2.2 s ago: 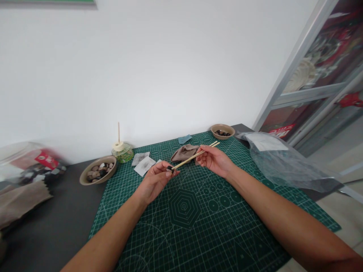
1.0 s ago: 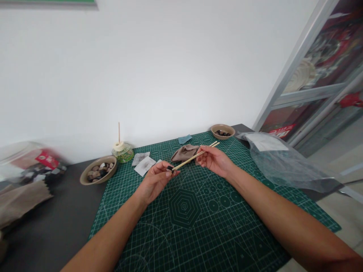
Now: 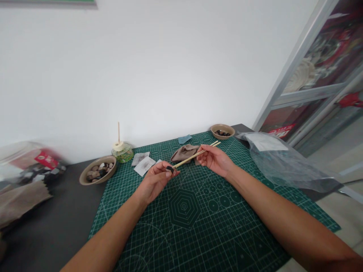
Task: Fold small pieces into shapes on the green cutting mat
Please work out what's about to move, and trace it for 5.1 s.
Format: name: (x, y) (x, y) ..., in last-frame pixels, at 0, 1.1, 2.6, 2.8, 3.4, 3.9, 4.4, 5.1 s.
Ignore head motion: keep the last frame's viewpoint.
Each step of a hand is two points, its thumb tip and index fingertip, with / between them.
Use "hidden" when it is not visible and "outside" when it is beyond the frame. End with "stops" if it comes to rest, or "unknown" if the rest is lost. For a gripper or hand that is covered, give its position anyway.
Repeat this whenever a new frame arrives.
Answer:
pair of thin wooden sticks: (196, 155) (196, 155) (201, 148) (206, 145) (234, 132) (241, 130) (222, 137) (136, 132)
small dark stone: (170, 168) (170, 169) (172, 167) (174, 169) (195, 152) (221, 131) hidden hidden
left hand: (172, 175)/(171, 170) (172, 175)/(172, 170) (174, 172)/(172, 169) (176, 173)/(174, 169) (199, 156)/(195, 154) (220, 125)/(218, 125) (182, 155)/(178, 158) (165, 167)/(160, 183)
right hand: (200, 146)/(199, 153) (201, 146)/(198, 153) (205, 141)/(201, 146) (206, 139)/(202, 145) (239, 127)/(229, 127) (249, 125)/(239, 124) (224, 133)/(216, 133) (127, 127)/(125, 136)

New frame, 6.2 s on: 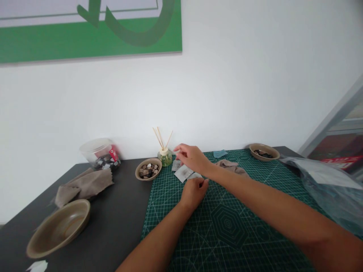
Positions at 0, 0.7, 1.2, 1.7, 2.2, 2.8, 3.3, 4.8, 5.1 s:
tan bowl of mixed pebbles: (149, 169) (149, 169) (149, 169) (149, 169) (153, 170) (155, 171) stops
left hand: (207, 180)/(202, 192) (205, 175)/(202, 183) (153, 163)/(155, 163) (140, 161)/(143, 159) (147, 169)/(147, 163) (144, 168)/(145, 165) (159, 175)/(160, 172) (154, 169)/(156, 168) (156, 168)/(156, 168)
right hand: (178, 154)/(173, 152) (244, 177)/(253, 185) (240, 175)/(251, 184) (238, 175)/(249, 183) (236, 175)/(246, 182) (237, 175)/(248, 183) stops

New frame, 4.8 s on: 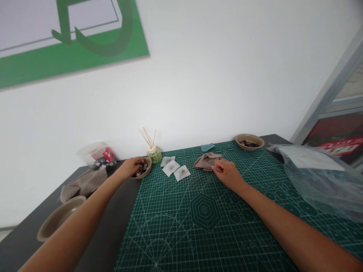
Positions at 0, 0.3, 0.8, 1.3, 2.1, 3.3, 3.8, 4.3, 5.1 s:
small dark stone: hidden (142, 163) (143, 158) (192, 165) (202, 167) (199, 175) (198, 180) stops
small gray sandpaper square: (181, 173) (181, 173) (181, 173) hidden hidden (200, 187) stops
left hand: (142, 166)/(145, 166) (143, 165)/(144, 165) (146, 155)/(144, 160) (192, 166)/(195, 165) (196, 166)/(199, 166) (193, 179)/(200, 174) (194, 183)/(199, 180) stops

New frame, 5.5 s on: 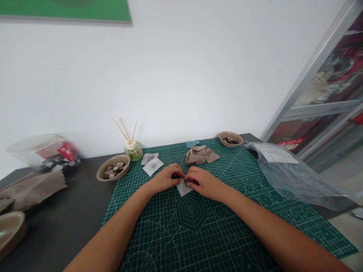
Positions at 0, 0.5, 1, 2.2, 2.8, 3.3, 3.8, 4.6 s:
left hand: (178, 181)/(185, 180) (178, 181)/(185, 180) (177, 181)/(185, 180) (178, 181)/(185, 179) (180, 183)/(186, 180) (184, 183)/(187, 181) stops
right hand: (189, 184)/(185, 184) (189, 186)/(186, 185) (189, 184)/(186, 183) (189, 188)/(184, 189) (189, 187)/(187, 186) (189, 189)/(186, 189) stops

